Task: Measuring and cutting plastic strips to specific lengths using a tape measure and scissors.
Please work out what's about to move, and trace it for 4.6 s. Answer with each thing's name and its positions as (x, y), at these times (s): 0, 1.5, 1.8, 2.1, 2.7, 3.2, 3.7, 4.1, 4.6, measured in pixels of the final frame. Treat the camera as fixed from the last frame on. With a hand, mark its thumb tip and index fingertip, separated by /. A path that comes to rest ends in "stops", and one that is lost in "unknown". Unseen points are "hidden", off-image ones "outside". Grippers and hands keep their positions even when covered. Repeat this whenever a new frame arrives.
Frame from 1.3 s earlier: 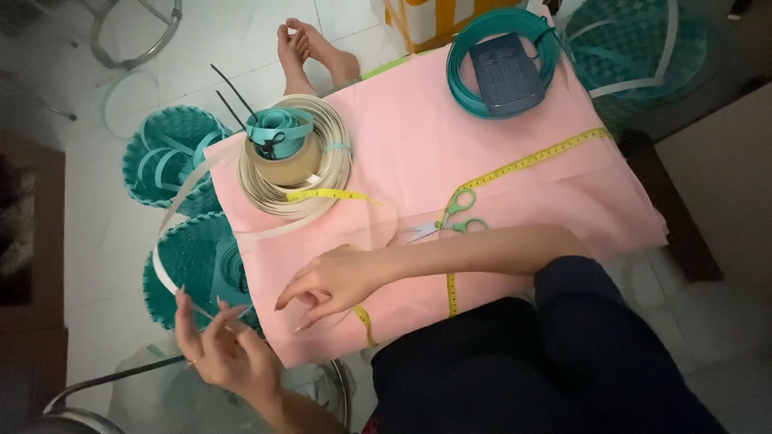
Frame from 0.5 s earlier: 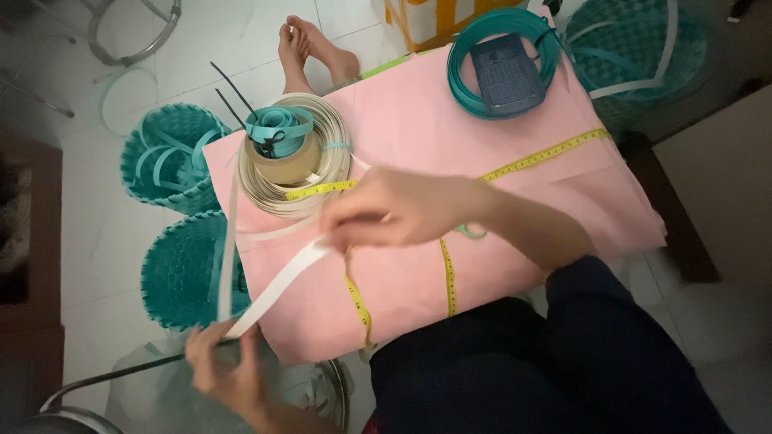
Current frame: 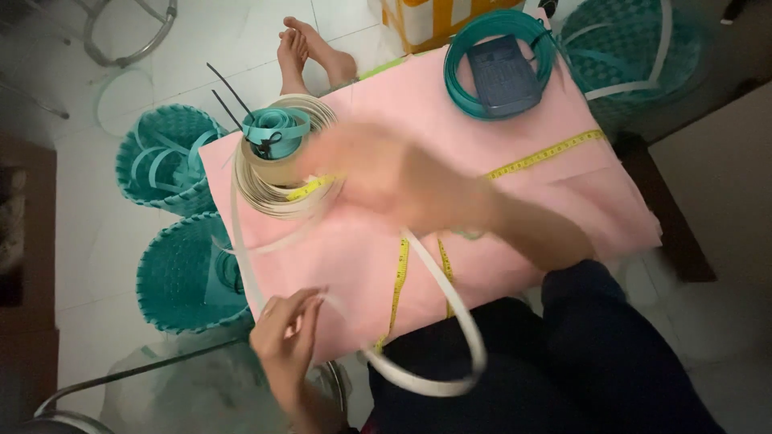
long white plastic strip: (464, 325) (562, 118) (670, 104) (673, 144) (559, 56) (563, 124) (535, 140) (539, 148) (546, 146)
yellow tape measure: (444, 256) (444, 256) (444, 256) (444, 256) (444, 256) (444, 256) (444, 256) (453, 272) (447, 248)
left hand: (319, 300)/(315, 290) (341, 346)/(328, 344) (418, 264)/(404, 276) (350, 269)/(340, 262) (296, 248)/(289, 247) (324, 196)/(318, 194) (318, 161)/(314, 161) (391, 211)/(398, 194) (406, 235)/(393, 163)
right hand: (335, 206)/(299, 169) (674, 77)/(668, 70) (476, 246)/(448, 217) (505, 226)/(483, 227) (606, 55)/(600, 26) (383, 255)/(373, 226) (325, 178)/(328, 167) (393, 234)/(380, 228) (401, 191)/(401, 181)

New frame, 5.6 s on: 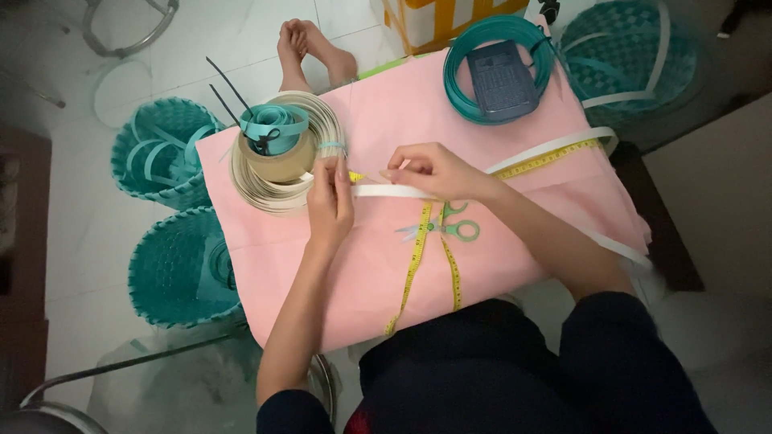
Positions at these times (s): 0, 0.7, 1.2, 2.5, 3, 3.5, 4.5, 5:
long white plastic strip: (549, 146) (543, 150) (547, 149) (527, 153) stops
left hand: (339, 169)/(346, 167) (373, 169)/(367, 171) (351, 161)/(340, 167) (363, 168)/(341, 150) (343, 165)/(315, 138) (320, 157)/(304, 142) (249, 148)/(237, 140) (247, 150)/(237, 141)

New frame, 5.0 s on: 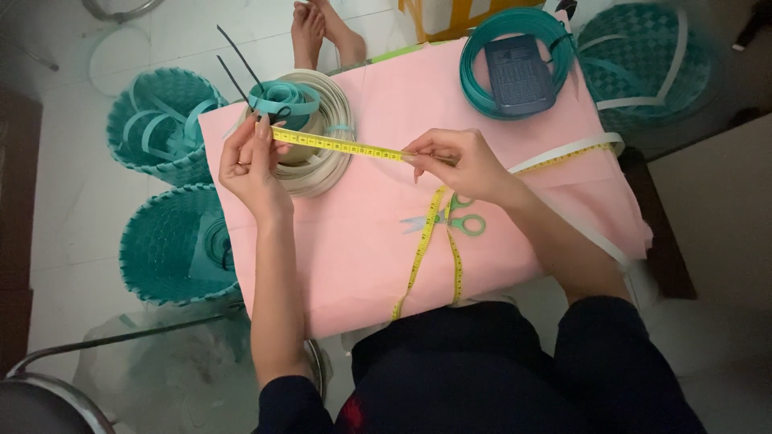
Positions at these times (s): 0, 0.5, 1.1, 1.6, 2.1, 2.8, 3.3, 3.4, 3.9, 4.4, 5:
left hand: (260, 126)/(250, 116) (260, 126)/(252, 122) (261, 125)/(251, 122) (263, 126)/(253, 121) (265, 125)/(255, 122) (267, 127)/(257, 123) (265, 126)/(257, 123) (265, 126)/(256, 122) (271, 122)/(257, 119) (406, 172)/(398, 171) (347, 166)/(336, 189)
right hand: (412, 162)/(404, 152) (414, 160)/(404, 154) (414, 159)/(405, 152) (416, 157)/(408, 155) (417, 159)/(407, 157) (417, 161)/(407, 161) (416, 161)/(407, 160) (418, 161)/(408, 159) (418, 161)/(408, 159) (413, 183)/(405, 187) (422, 182)/(411, 186)

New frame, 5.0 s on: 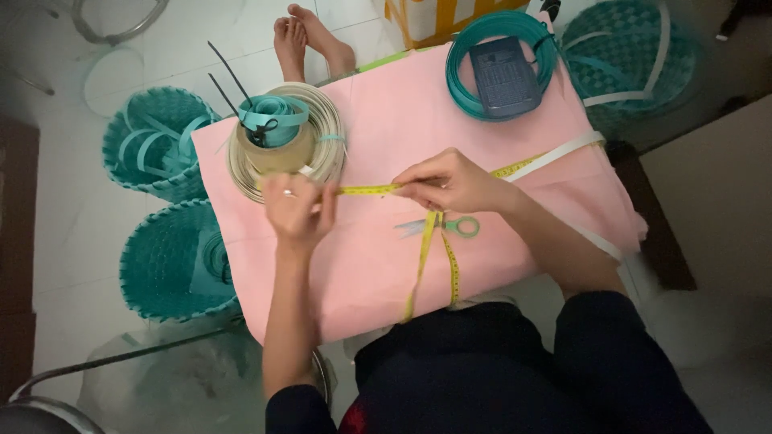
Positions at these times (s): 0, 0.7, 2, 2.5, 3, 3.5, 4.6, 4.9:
left hand: (332, 176)/(323, 198) (296, 161)/(295, 190) (322, 169)/(315, 195) (321, 170)/(311, 197) (321, 170)/(311, 197) (319, 167)/(308, 197) (306, 157)/(307, 142) (382, 184)/(379, 163)
right hand: (407, 188)/(397, 192) (415, 180)/(395, 142) (417, 185)/(401, 175) (415, 186)/(404, 179) (416, 189)/(411, 184) (412, 185)/(405, 176) (408, 188)/(404, 184) (403, 192)/(399, 189)

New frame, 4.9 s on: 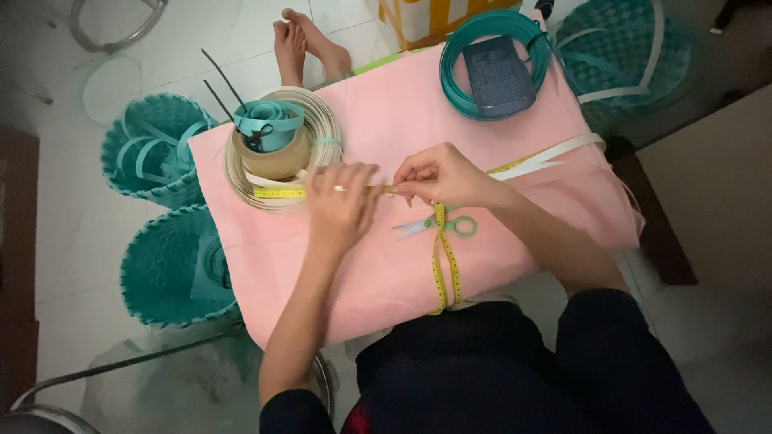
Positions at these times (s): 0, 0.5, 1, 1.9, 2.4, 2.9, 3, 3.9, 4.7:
long white plastic strip: (540, 157) (540, 159) (553, 155) (545, 148) (544, 150) (545, 149) (545, 150) (540, 173) (574, 147)
yellow tape measure: (442, 234) (443, 234) (439, 235) (453, 248) (453, 248) (453, 248) (453, 248) (470, 296) (470, 263)
left hand: (380, 185)/(377, 164) (385, 189)/(378, 197) (341, 178)/(333, 194) (321, 174)/(321, 191) (320, 175)/(320, 191) (320, 175)/(319, 192) (321, 175)/(321, 192) (399, 266)/(394, 270) (323, 294)/(328, 294)
right hand: (401, 192)/(397, 189) (399, 197)/(394, 193) (425, 190)/(407, 183) (424, 175)/(414, 171) (425, 179)/(414, 167) (423, 178)/(414, 168) (423, 178)/(414, 168) (402, 270)/(395, 267) (523, 265)/(506, 262)

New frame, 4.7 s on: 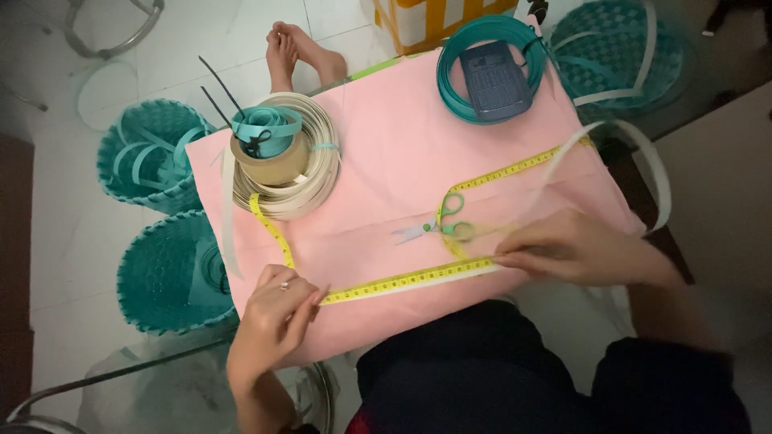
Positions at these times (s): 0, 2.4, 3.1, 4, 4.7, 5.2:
long white plastic strip: (564, 147) (526, 172) (535, 161) (526, 167) stops
yellow tape measure: (464, 265) (469, 254) (463, 214) (472, 260) stops
left hand: (318, 300)/(323, 300) (305, 242)/(310, 268) (347, 234)/(336, 256) (354, 279)/(344, 294) stops
right hand: (518, 266)/(500, 263) (656, 137)/(672, 68) (428, 224)/(425, 231) (438, 268)/(434, 272) (438, 271)/(431, 274) (437, 271)/(428, 273)

